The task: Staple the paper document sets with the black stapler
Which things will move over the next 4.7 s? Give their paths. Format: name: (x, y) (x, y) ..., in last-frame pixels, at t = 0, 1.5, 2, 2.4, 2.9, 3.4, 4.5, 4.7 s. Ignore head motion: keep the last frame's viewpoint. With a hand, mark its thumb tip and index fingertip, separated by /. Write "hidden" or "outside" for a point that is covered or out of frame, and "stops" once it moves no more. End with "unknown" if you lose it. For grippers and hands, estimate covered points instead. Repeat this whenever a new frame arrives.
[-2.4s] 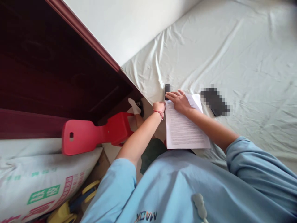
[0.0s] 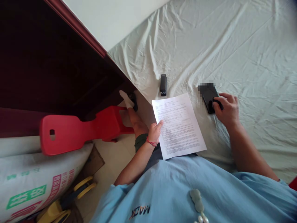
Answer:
right hand: (214, 102)/(212, 99) (207, 102)/(211, 93) (223, 96)/(222, 97) (224, 96)/(220, 100) (210, 104)/(208, 104) (210, 104)/(208, 103) (208, 107)/(204, 105) (190, 119)/(184, 119)

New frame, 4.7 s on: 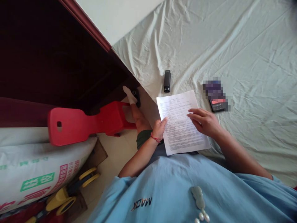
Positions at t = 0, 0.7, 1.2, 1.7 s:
left hand: (169, 117)/(170, 120) (170, 128)/(173, 130) (171, 127)/(172, 129) (167, 127)/(165, 131)
right hand: (193, 117)/(187, 117) (189, 117)/(184, 117) (197, 109)/(198, 105) (196, 112)/(198, 116)

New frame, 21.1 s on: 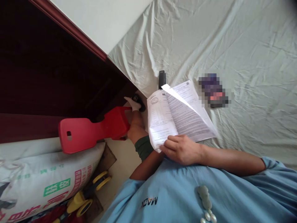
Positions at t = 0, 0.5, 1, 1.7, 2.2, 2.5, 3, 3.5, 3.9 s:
white printed paper document set: (182, 115) (181, 114) (184, 112) (190, 123) stops
right hand: (163, 152)/(161, 150) (186, 132)/(187, 135) (213, 121)/(213, 110) (182, 93)/(184, 97) (180, 93)/(180, 97) (176, 95)/(175, 96) (170, 96)/(173, 100) (167, 96)/(168, 100) (167, 97)/(164, 99)

